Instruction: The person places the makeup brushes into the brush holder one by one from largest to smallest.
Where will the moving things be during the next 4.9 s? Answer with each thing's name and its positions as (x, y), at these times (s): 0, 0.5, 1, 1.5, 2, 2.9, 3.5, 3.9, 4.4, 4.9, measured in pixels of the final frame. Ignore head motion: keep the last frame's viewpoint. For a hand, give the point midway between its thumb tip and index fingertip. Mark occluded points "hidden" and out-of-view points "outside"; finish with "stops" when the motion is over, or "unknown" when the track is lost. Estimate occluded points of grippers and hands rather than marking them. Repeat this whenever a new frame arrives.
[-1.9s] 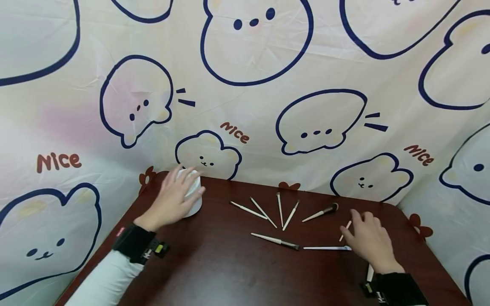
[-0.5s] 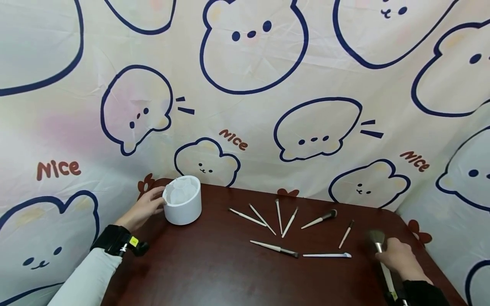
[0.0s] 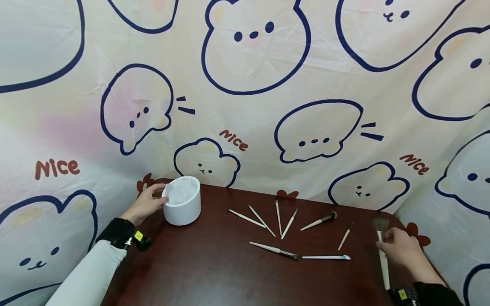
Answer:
white round brush holder: (181, 201) (191, 207) (208, 229) (221, 249) (235, 259) (238, 261) stops
large fluffy powder brush: (383, 253) (371, 232) (352, 215) (328, 205) (283, 200) (244, 224) (238, 223) stops
left hand: (176, 191) (188, 195) (210, 211) (225, 232) (239, 241) (242, 238) stops
right hand: (388, 241) (378, 221) (364, 205) (338, 197) (294, 195) (249, 221) (248, 223) (301, 192) (332, 213) (328, 220)

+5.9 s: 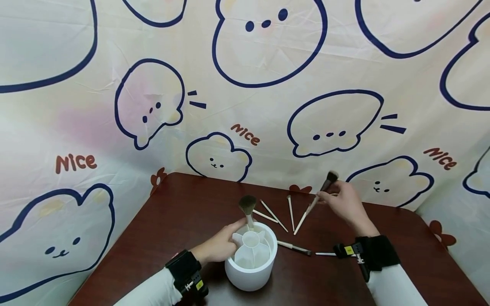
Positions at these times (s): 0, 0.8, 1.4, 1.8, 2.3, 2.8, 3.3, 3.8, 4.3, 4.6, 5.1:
medium dark blush brush: (319, 195) (289, 190) (269, 210) (268, 213) (270, 222) (266, 222) (258, 213) stops
flat foundation brush: (289, 247) (289, 247) (289, 247) (289, 247) (289, 247) (289, 247) (289, 247) (291, 248) (301, 266) (303, 259) (297, 212)
left hand: (251, 231) (251, 230) (251, 230) (251, 231) (251, 230) (251, 230) (250, 231) (247, 231) (241, 229) (241, 228) (245, 226)
right hand: (328, 192) (298, 187) (277, 210) (273, 218) (273, 230) (276, 224) (293, 230) (299, 246) (303, 256) (306, 247) (307, 205)

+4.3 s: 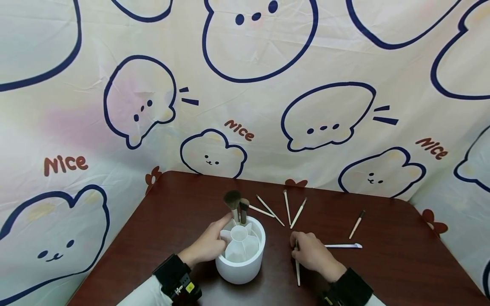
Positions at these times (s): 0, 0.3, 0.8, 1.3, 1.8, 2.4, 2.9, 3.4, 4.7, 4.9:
white round brush holder: (240, 250) (240, 250) (245, 245) (249, 239) stops
flat foundation brush: (297, 260) (299, 253) (291, 207) (283, 196) (268, 191) (274, 192) (267, 211) (267, 215) (260, 208) (260, 208)
left hand: (238, 225) (238, 225) (241, 222) (246, 218) stops
right hand: (300, 250) (302, 241) (302, 199) (293, 189) (280, 189) (286, 189) (275, 212) (271, 215) (296, 202) (296, 206)

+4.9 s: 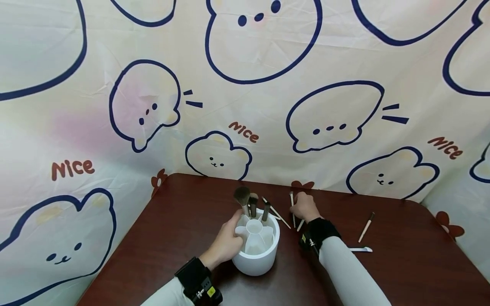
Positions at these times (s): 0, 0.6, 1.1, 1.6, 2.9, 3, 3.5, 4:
white round brush holder: (256, 242) (254, 243) (254, 242) (254, 242) (252, 242) (249, 242) (238, 237) (233, 238)
slim fluffy blending brush: (292, 208) (294, 190) (304, 187) (272, 202) (260, 208) stops
slim tapered eye brush: (301, 224) (301, 224) (301, 224) (301, 224) (301, 224) (301, 224) (312, 216) (313, 215)
left hand: (249, 222) (253, 224) (248, 223) (247, 223) (245, 230) (243, 230) (233, 220) (229, 220)
right hand: (302, 208) (304, 189) (306, 182) (281, 195) (286, 198) (295, 194) (318, 211) (318, 210)

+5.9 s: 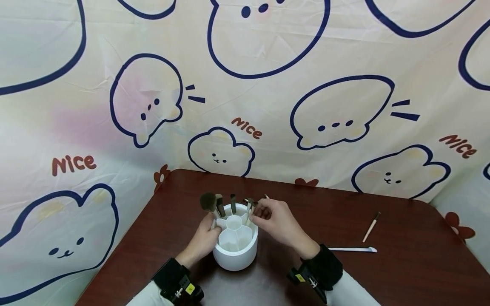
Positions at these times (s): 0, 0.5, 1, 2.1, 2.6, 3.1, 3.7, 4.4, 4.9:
slim dark-tipped eyeshadow brush: (269, 211) (269, 211) (260, 208) (275, 192) (258, 210) (256, 217) (255, 223) (252, 217) (252, 217)
slim pale detail brush: (267, 196) (267, 196) (267, 196) (267, 196) (267, 196) (267, 196) (267, 196) (267, 196) (272, 208)
right hand: (260, 217) (273, 201) (265, 209) (283, 192) (268, 206) unknown

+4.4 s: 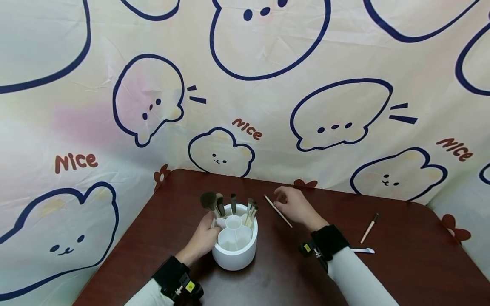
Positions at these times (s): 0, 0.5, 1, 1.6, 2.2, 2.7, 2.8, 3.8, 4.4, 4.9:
slim pale detail brush: (278, 211) (273, 207) (281, 200) (276, 185) (258, 217) (254, 225) stops
small dark-tipped makeup brush: (369, 228) (369, 228) (369, 228) (369, 228) (369, 228) (369, 228) (369, 228) (366, 231) (351, 218) (326, 194)
right hand: (281, 199) (283, 208) (287, 197) (286, 186) (265, 220) (261, 230) (262, 230) (371, 217) (358, 212) (334, 191)

